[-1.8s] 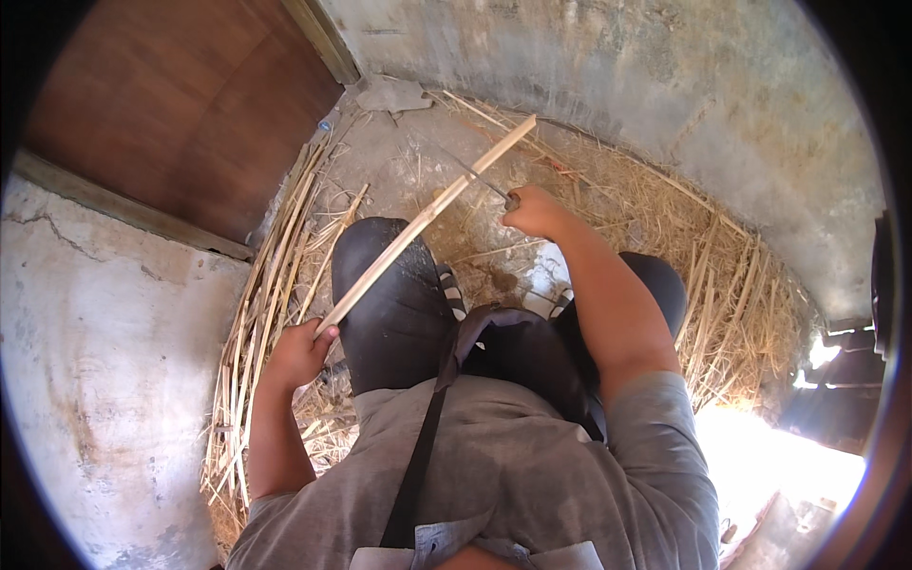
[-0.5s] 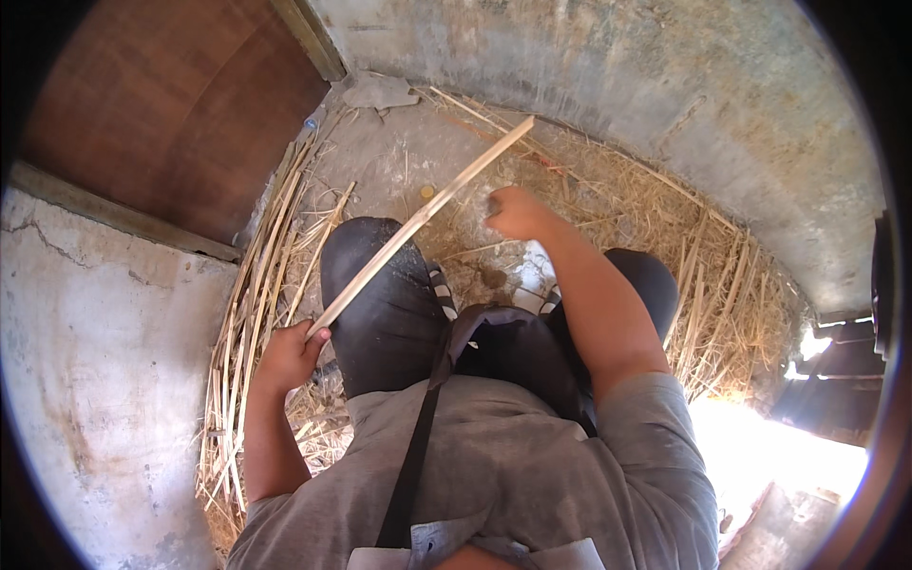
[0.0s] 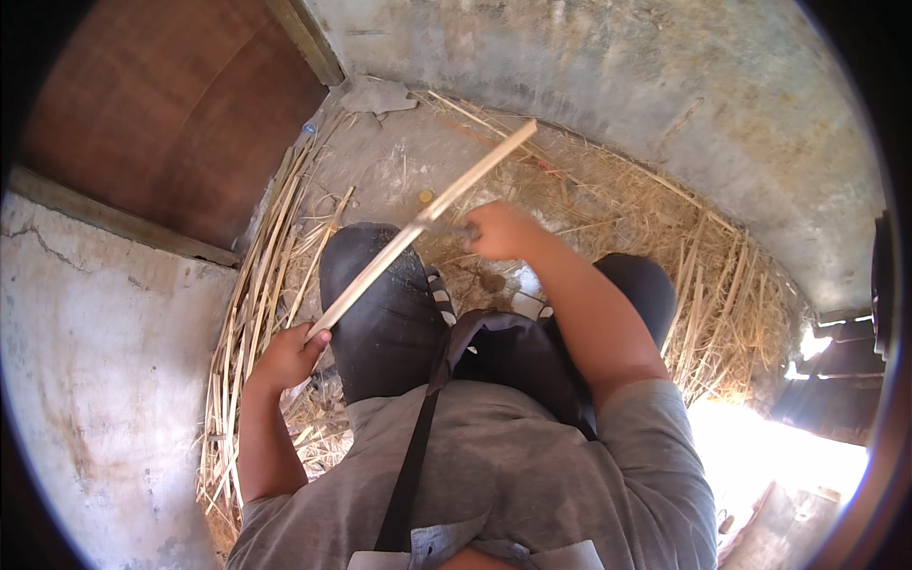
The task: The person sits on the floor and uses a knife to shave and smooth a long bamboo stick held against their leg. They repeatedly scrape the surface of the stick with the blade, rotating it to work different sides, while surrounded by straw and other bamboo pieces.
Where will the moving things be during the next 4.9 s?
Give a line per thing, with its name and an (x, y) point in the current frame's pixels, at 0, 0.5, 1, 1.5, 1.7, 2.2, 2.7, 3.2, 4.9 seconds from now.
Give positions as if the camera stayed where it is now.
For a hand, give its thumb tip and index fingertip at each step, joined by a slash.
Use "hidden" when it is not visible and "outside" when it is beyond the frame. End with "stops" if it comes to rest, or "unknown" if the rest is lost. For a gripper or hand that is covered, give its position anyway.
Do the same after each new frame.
long-bladed knife: (432, 227) (392, 235) (393, 240) (404, 230) (480, 170) (470, 182) (479, 176) (445, 206) (454, 212)
left hand: (329, 336)/(316, 349) (330, 341)/(324, 361) (329, 342)/(318, 357) (334, 347)/(318, 358) (336, 344)/(320, 356) (337, 343)/(327, 356) (340, 346)/(324, 355) (344, 351)/(332, 361) (335, 335)/(322, 360)
right hand: (477, 242)/(474, 227) (459, 252)/(463, 232) (466, 257)/(461, 238) (479, 249)/(474, 232) (506, 215)/(505, 199) (490, 219)/(498, 199) (497, 214)/(504, 196) (476, 237)/(479, 214) (493, 232)/(493, 213)

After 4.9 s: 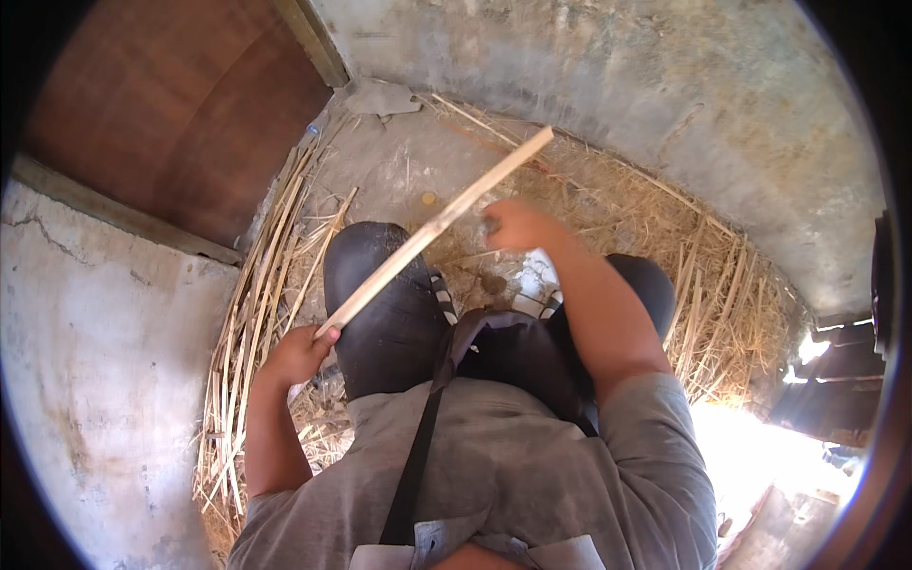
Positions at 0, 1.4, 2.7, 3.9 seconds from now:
long-bladed knife: (459, 212) (502, 176) (431, 220) (476, 163)
left hand: (339, 331)/(324, 356) (340, 326)/(324, 354) (344, 353)/(340, 347) (343, 364)/(337, 356)
right hand: (497, 233)/(496, 215) (515, 206)/(521, 195) (475, 246)/(479, 223) (494, 225)/(505, 214)

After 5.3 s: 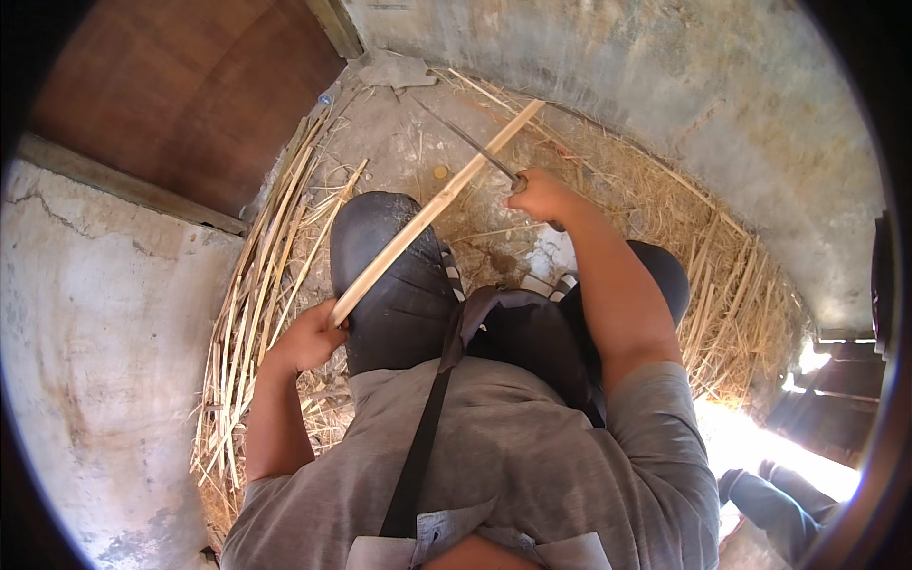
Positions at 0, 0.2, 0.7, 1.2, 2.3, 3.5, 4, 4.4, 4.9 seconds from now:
long-bladed knife: (477, 147) (437, 204) (416, 223) (411, 230) (505, 136) (441, 182) (427, 187) (411, 196) (452, 187)
left hand: (345, 336)/(345, 327) (344, 337)/(343, 327) (343, 340)/(341, 331) (342, 335)/(344, 323) (340, 335)/(343, 324) (348, 314)/(339, 320) (347, 302)/(339, 323) stops
right hand: (506, 205)/(512, 186) (481, 236)/(484, 209) (486, 240)/(486, 211) (482, 241)/(484, 214) (516, 195)/(529, 180) (486, 208)/(499, 188) (492, 208)/(494, 190) (495, 211)/(493, 196) (493, 213)/(485, 200)

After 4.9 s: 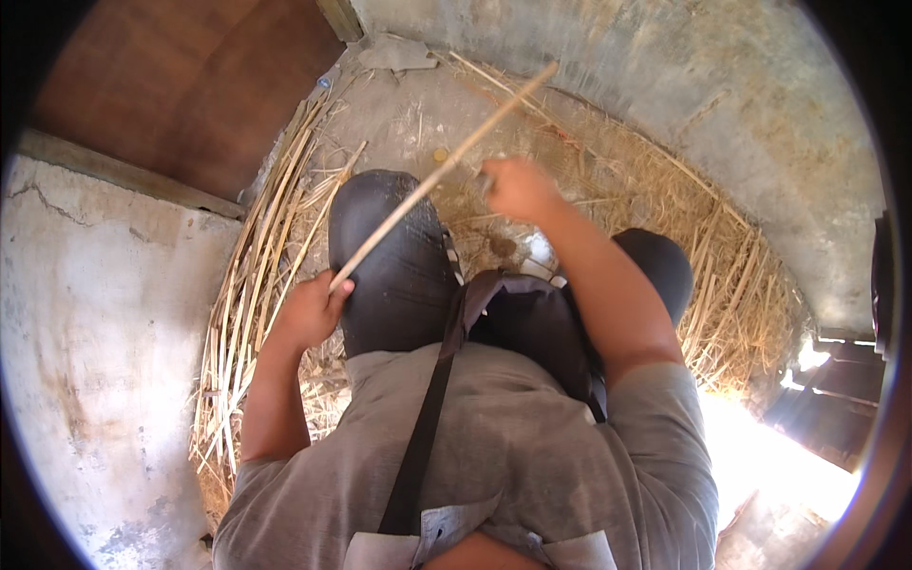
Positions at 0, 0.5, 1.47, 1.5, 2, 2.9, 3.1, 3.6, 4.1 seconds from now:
long-bladed knife: (453, 168) (476, 136) (500, 124) (491, 123) (504, 130) (517, 123) (419, 191) stops
right hand: (495, 195)/(487, 182) (528, 181)/(519, 169) (541, 168)/(534, 154) (539, 169)/(533, 154) (526, 168)/(526, 154) (536, 169)/(536, 158) (502, 203)/(503, 185) stops

